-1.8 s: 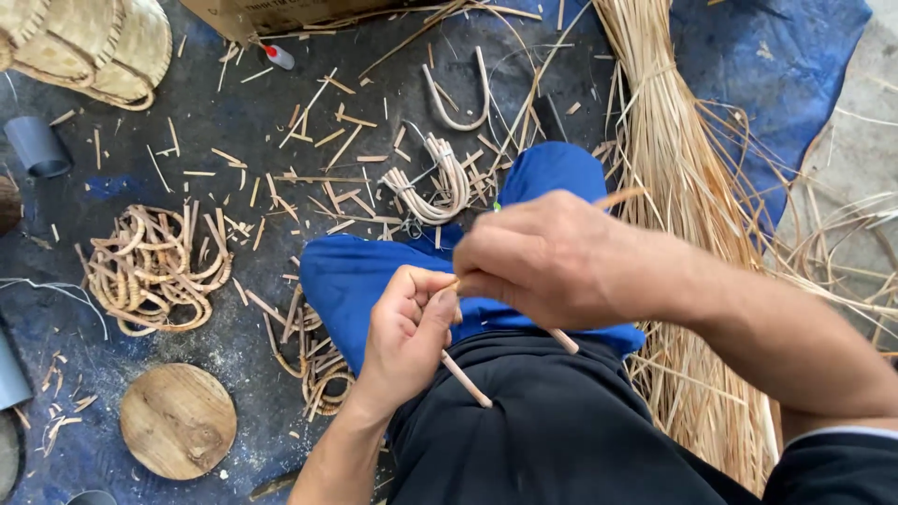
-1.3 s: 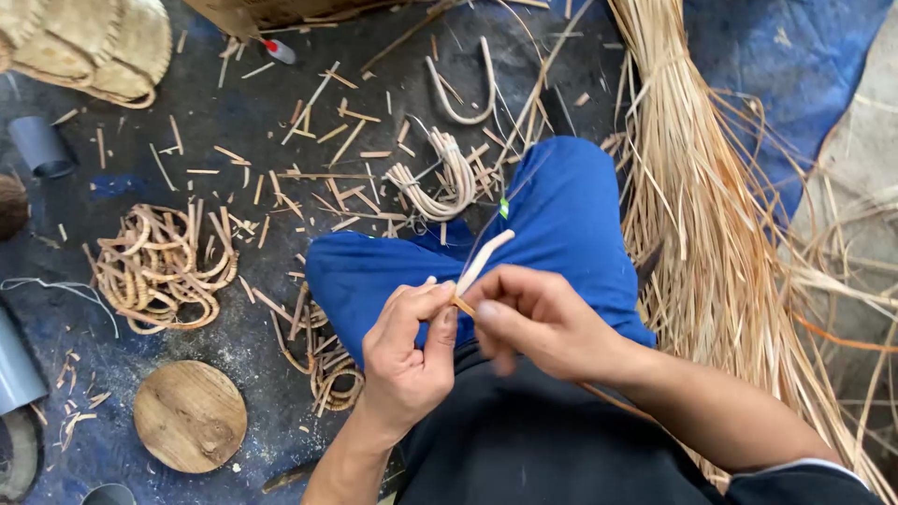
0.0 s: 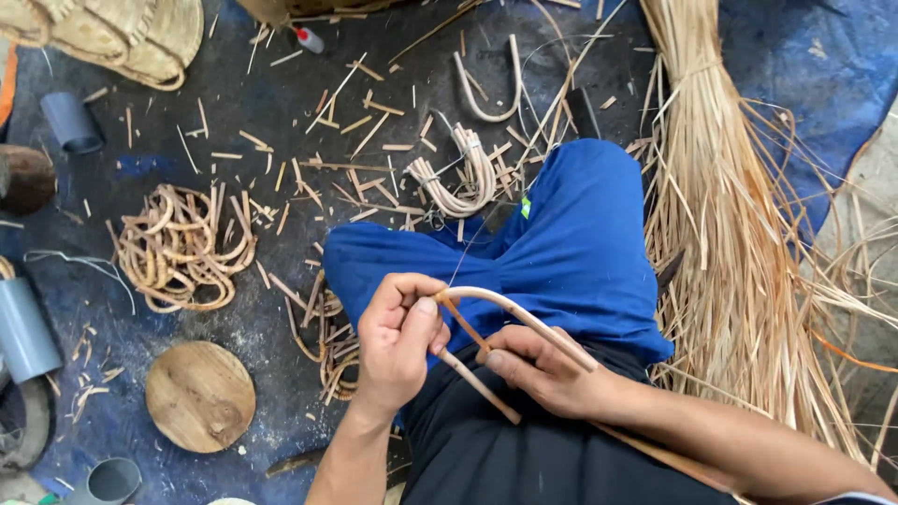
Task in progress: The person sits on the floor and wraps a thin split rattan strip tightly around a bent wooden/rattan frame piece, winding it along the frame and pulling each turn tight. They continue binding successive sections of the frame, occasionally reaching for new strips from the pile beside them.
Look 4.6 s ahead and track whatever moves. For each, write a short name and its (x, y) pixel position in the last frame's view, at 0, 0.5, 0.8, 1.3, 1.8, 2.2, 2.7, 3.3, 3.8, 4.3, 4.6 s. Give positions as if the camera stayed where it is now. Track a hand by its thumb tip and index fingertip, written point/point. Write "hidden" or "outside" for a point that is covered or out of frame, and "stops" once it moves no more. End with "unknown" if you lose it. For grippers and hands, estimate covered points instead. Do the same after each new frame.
U-shaped rattan frame piece: (452, 293) (449, 288) (463, 302) (456, 291) (449, 299) (448, 307) (442, 310) (439, 308) stops
thin split rattan strip: (484, 348) (473, 352) (470, 266) (464, 335) (457, 344) (436, 267) (452, 322) (450, 340) (437, 319) (449, 342) (437, 281)
left hand: (429, 298)/(438, 287) (429, 299)/(441, 285) (450, 312)/(457, 299) (441, 307)/(450, 286) (434, 313)/(441, 306) (433, 322)/(435, 311) (424, 320)/(431, 309) (424, 316)/(433, 302) (417, 325)/(421, 306) (426, 324)/(437, 308) (428, 324)/(432, 311)
right hand: (493, 359)/(484, 358) (492, 358)/(479, 372) (478, 256)/(477, 260) (489, 367)/(476, 350) (477, 369)/(467, 364) (451, 267)/(446, 258) (472, 340)/(459, 331) (474, 365)/(460, 353) (465, 330)/(467, 340) (470, 370)/(474, 385) (450, 284)/(448, 276)

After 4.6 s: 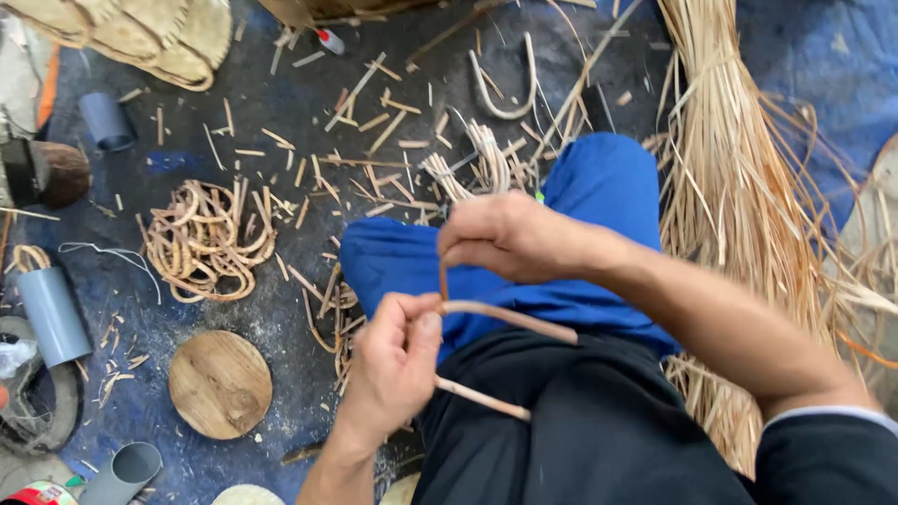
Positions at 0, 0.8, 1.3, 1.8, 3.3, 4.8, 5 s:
U-shaped rattan frame piece: (443, 309) (423, 333) (440, 327) (444, 323) (450, 293) stops
thin split rattan strip: (443, 275) (434, 304) (453, 294) (459, 324) (462, 296) (456, 271) (458, 273)
left hand: (434, 317)/(439, 305) (427, 313)/(431, 296) (435, 324)/(440, 310) (439, 320)/(449, 307) (446, 288)/(454, 275) (442, 275)/(453, 265) (445, 277)/(457, 268)
right hand: (457, 278)/(454, 270) (465, 311)/(455, 300) (459, 287)/(461, 284) (473, 334)/(467, 335) (487, 328)/(463, 310) (473, 271)/(469, 265) (475, 270)/(471, 265)

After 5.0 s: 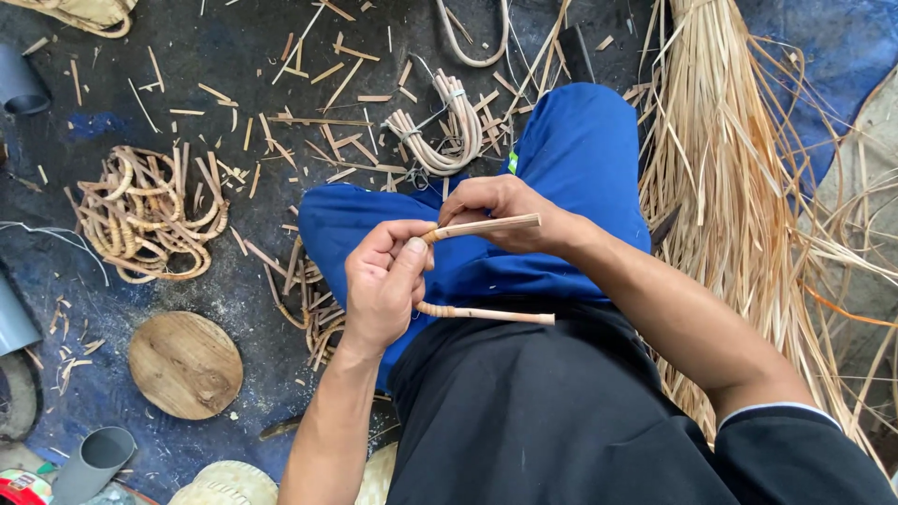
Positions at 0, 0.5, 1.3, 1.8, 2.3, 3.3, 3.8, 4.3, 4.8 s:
U-shaped rattan frame piece: (421, 258) (428, 252) (460, 278) (478, 307) (487, 311) (495, 318) (485, 310) (486, 307) (487, 314)
thin split rattan strip: (432, 234) (445, 249) (475, 271) (505, 294) (508, 310) (516, 322) (505, 314) (507, 310) (515, 318)
left hand: (418, 242)/(430, 230) (429, 247)/(436, 232) (466, 278)/(471, 263) (471, 319)/(477, 302) (478, 322)/(484, 305) (493, 329)/(502, 311) (485, 321)/(494, 303) stops
right hand: (451, 230)/(445, 224) (457, 275)/(456, 281) (487, 276)/(493, 259) (530, 284)/(514, 278) (527, 298)/(536, 309) (525, 316)/(538, 328) (518, 309)/(520, 304) (522, 301)/(518, 294) (527, 298)/(518, 308)

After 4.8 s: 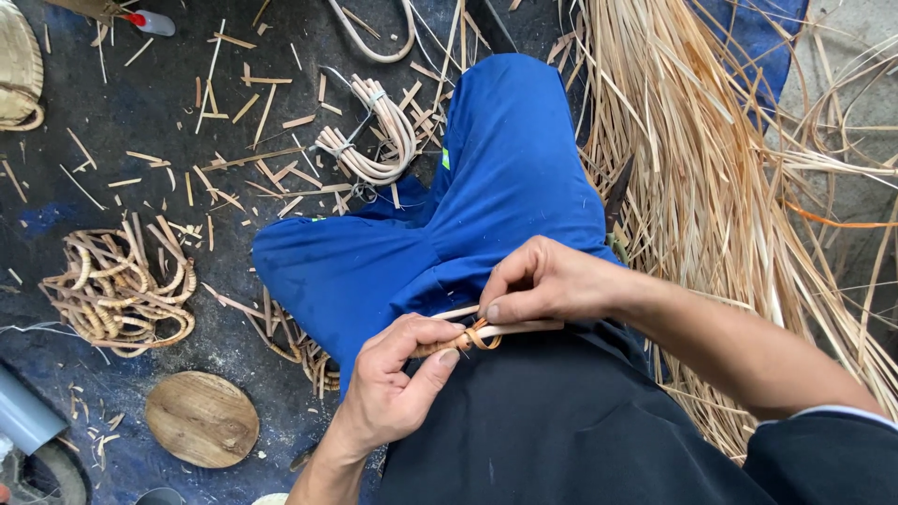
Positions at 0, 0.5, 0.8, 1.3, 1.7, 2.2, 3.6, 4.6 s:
U-shaped rattan frame piece: (452, 339) (460, 342) (458, 344) (453, 342) (451, 336) (445, 333) (442, 328) (450, 320)
thin split rattan strip: (481, 337) (485, 341) (484, 343) (477, 338) (475, 331) (471, 326) (462, 320) (465, 314)
left hand: (451, 353)/(455, 332) (457, 357)/(462, 336) (458, 360)/(463, 339) (454, 355)/(459, 334) (447, 348)/(455, 326) (441, 346)/(445, 329) (444, 337)/(449, 315) (453, 323)/(453, 303)
right hand: (491, 313)/(486, 321) (508, 330)/(519, 336) (502, 341)/(510, 339) (499, 342)/(515, 328) (492, 317)/(498, 320) (490, 315)/(493, 319) (480, 316)/(473, 306) (478, 301)/(472, 284)

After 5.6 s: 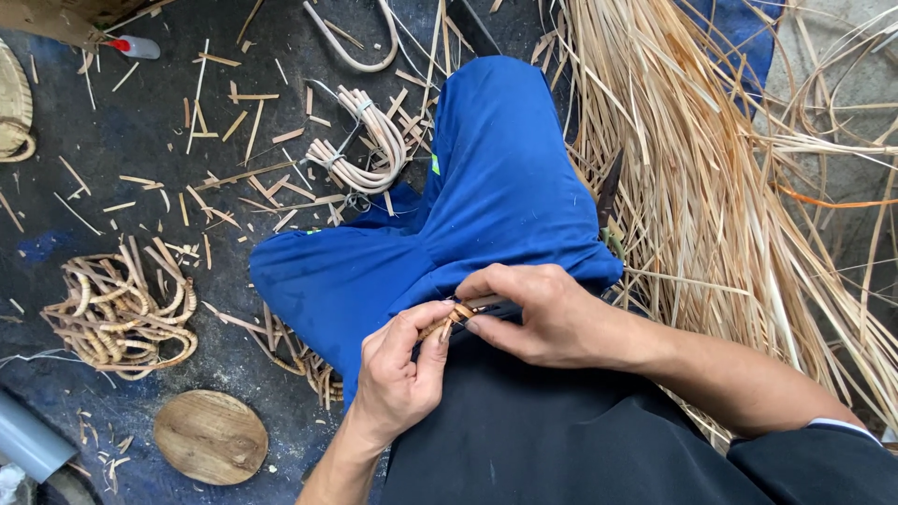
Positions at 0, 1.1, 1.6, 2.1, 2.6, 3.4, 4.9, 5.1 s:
right hand: (476, 324)/(462, 293) (472, 313)/(458, 300) (478, 312)/(467, 308) (473, 309)/(474, 309) (483, 320)/(473, 308) (477, 319)/(471, 313) (460, 309)/(475, 332) (457, 328)/(474, 333)

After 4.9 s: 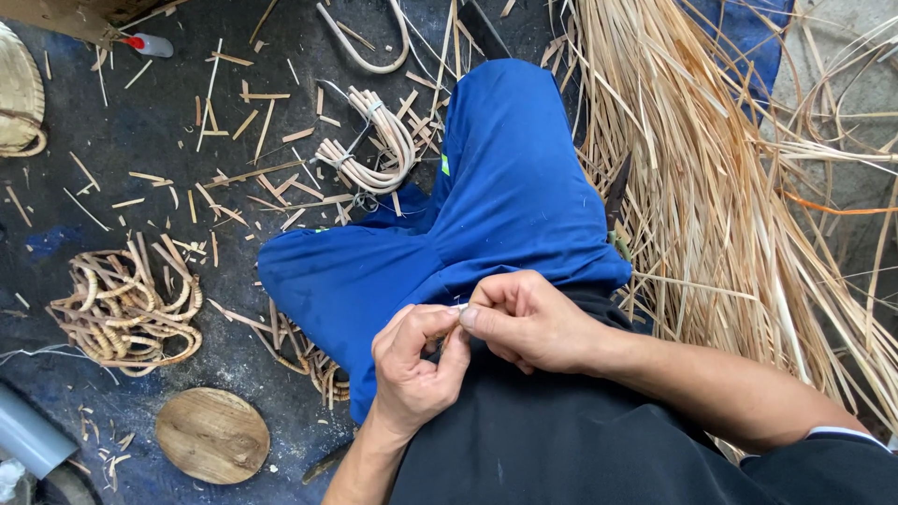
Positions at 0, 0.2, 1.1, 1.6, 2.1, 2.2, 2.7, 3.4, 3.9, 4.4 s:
U-shaped rattan frame piece: (452, 317) (448, 320) (450, 300) (447, 310) (444, 311) (452, 317) (466, 330) (482, 364) (497, 374) (495, 377)
thin split rattan strip: (460, 309) (454, 317) (457, 287) (455, 298) (458, 295) (463, 308) (481, 316) (494, 355) (509, 371) (505, 376)
left hand: (464, 324)/(451, 315) (452, 322)/(446, 303) (454, 298)/(444, 287) (462, 310)/(446, 298) (460, 309)/(442, 289) (464, 320)/(447, 288) (484, 331)/(472, 301) (496, 375)/(490, 330) (507, 397)/(502, 362) (501, 403)/(500, 364)
right hand: (466, 313)/(480, 336) (463, 332)/(479, 337) (465, 279)/(476, 297) (459, 279)/(473, 300) (473, 298)/(482, 311) (481, 305)/(487, 317) (498, 328)/(503, 332) (509, 362)/(511, 357) (526, 376)/(536, 375) (518, 388)/(534, 381)

